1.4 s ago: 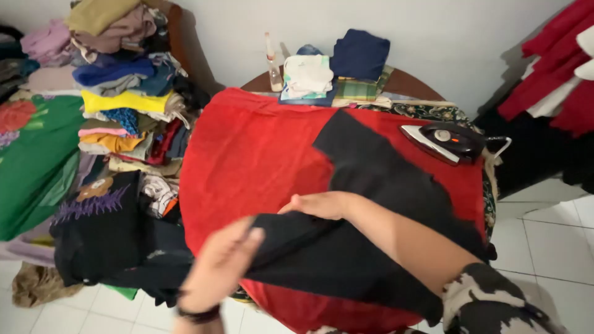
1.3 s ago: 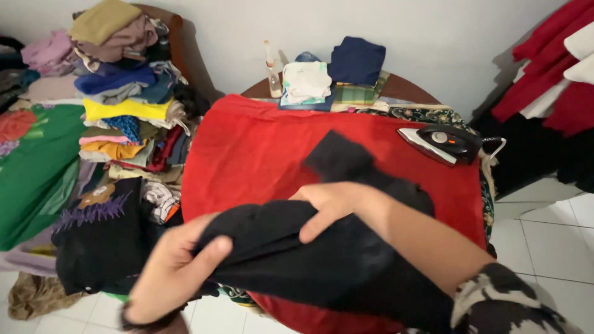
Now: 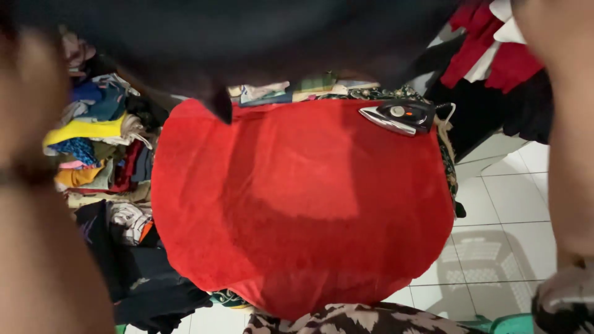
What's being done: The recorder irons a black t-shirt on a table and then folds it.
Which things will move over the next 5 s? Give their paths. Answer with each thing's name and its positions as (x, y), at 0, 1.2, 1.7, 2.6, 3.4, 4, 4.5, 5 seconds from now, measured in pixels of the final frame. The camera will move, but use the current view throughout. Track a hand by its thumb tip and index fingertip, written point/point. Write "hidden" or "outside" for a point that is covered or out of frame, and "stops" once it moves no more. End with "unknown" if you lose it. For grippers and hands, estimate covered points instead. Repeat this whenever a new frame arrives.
black printed t-shirt: (278, 37) (303, 226) (299, 230) (299, 217) (292, 222) stops
black and silver clothes iron: (399, 117) (399, 117) (399, 117) (399, 117) (384, 115) (383, 156) (371, 170) (360, 179)
left hand: (73, 110)/(99, 74) outside/(250, 331) (317, 168)/(316, 154) (310, 159)/(306, 149) (368, 195)/(362, 170) (367, 249)/(369, 225) (312, 210)/(293, 194) (311, 213)/(296, 196)

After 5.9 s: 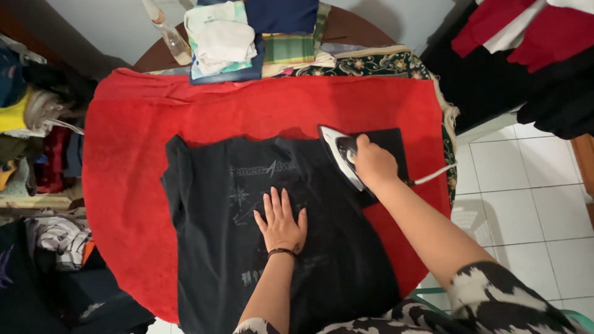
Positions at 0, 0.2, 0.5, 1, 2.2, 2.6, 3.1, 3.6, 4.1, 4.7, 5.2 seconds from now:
black and silver clothes iron: (348, 160) (354, 166) (365, 184) (367, 184) (345, 165) (386, 145) (373, 182) (367, 180) (380, 147) (368, 159) (341, 167)
right hand: (357, 156)/(366, 147) (361, 162)/(369, 153) (373, 182)/(378, 172) (380, 180)/(382, 173) (357, 159)/(358, 155) (399, 144)/(404, 139) (393, 177)/(392, 174) (385, 173)/(384, 169) (390, 143)/(399, 138) (382, 156)/(380, 150) (356, 160)/(354, 155)

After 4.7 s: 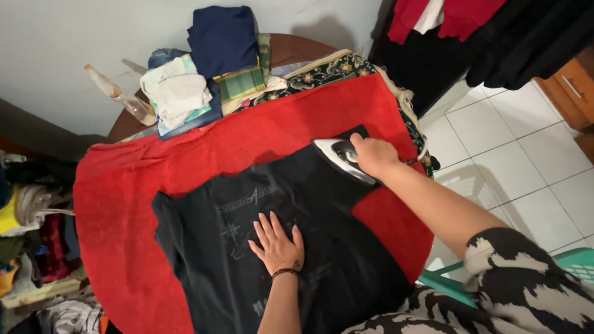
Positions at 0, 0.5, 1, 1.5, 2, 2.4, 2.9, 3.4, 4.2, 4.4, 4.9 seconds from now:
black and silver clothes iron: (348, 159) (325, 173) (314, 162) (337, 151) (341, 114) (332, 102) stops
left hand: (295, 228)/(270, 213) (295, 227)/(270, 212) (295, 227)/(270, 213) (295, 228)/(269, 214) (295, 231)/(269, 217) (295, 229)/(270, 215) (315, 213)/(293, 195) (326, 215)/(305, 195) (384, 235)/(368, 205) (402, 246)/(383, 212) (336, 202)/(324, 181)
right hand: (359, 152)/(357, 147) (336, 163)/(333, 158) (328, 153)/(327, 149) (353, 143)/(353, 138) (350, 100)/(349, 97) (357, 114)/(364, 106) (379, 143)/(390, 141) (409, 145)/(417, 143) (419, 285)/(425, 275) (434, 264)/(442, 256) (346, 106)/(346, 82)

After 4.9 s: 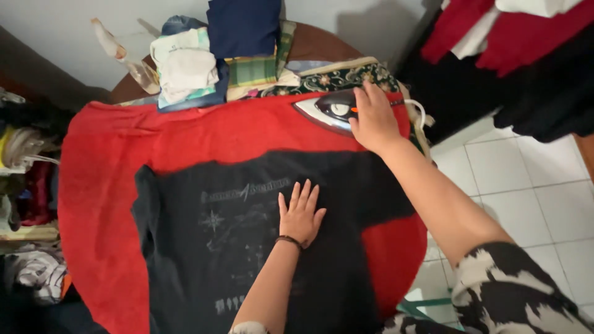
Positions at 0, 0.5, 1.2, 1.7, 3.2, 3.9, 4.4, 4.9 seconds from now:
black and silver clothes iron: (338, 111) (359, 132) (333, 234) (327, 208) (313, 182) (304, 175) (315, 172) (328, 178)
left hand: (323, 210)/(316, 186) (286, 137)/(284, 133) (333, 154)/(328, 150) (325, 147)/(317, 144) (270, 155)/(262, 148) (251, 153)/(247, 147) (283, 237)/(258, 216) (282, 238)/(256, 218)
right hand: (354, 115)/(359, 90) (364, 133)/(370, 125) (329, 242)/(337, 240) (321, 208)/(329, 213) (305, 177)/(317, 178) (295, 173)/(308, 171) (309, 167)/(325, 167) (324, 173)/(340, 176)

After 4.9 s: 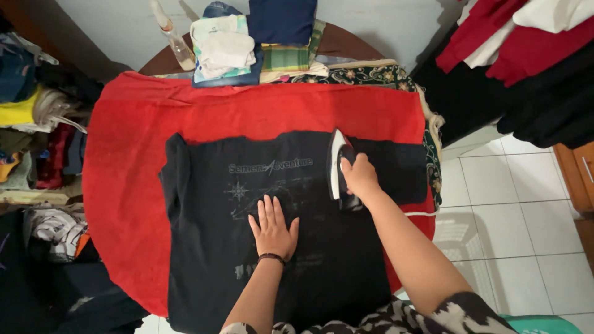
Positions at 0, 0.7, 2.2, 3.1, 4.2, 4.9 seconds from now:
black printed t-shirt: (277, 223) (277, 223) (290, 228) (282, 233) (283, 219) (289, 220)
black and silver clothes iron: (343, 169) (348, 178) (269, 174) (219, 163) (198, 233) (236, 179)
left hand: (297, 220)/(274, 199) (297, 223)/(276, 199) (162, 202)/(160, 200) (143, 217)/(143, 211) (174, 294)/(178, 300) (172, 290)/(171, 299)
right hand: (343, 162)/(356, 167) (344, 166)/(355, 173) (279, 172)/(276, 169) (226, 150)/(224, 147) (208, 230)/(203, 226) (245, 172)/(246, 167)

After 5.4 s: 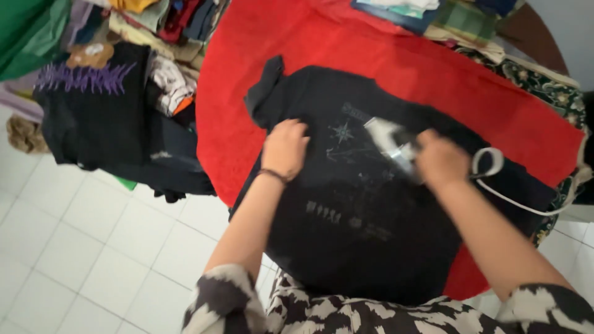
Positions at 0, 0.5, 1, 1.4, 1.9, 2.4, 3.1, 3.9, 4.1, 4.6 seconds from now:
black printed t-shirt: (357, 181) (357, 181) (357, 181) (357, 181) (357, 181) (357, 181) (357, 181) (382, 198) (389, 214) (393, 218)
black and silver clothes iron: (397, 148) (385, 233) (445, 180) (431, 240) (380, 196) (341, 143) (450, 107) (509, 110) stops
left hand: (304, 138)/(301, 127) (328, 156)/(325, 130) (331, 159)/(328, 133) (321, 169)/(319, 142) (285, 198)/(267, 175) (280, 203)/(262, 180) (278, 203)/(260, 181) (312, 137)/(276, 112) (335, 144)/(303, 114) (313, 124)/(301, 116)
right hand: (423, 148)/(426, 145) (414, 238)/(405, 226) (462, 190)/(468, 180) (452, 257)/(456, 249) (400, 191)/(396, 188) (361, 139)/(355, 135) (470, 109)/(465, 106) (471, 188)/(471, 187) (504, 242)/(502, 239) (412, 160)/(428, 154)

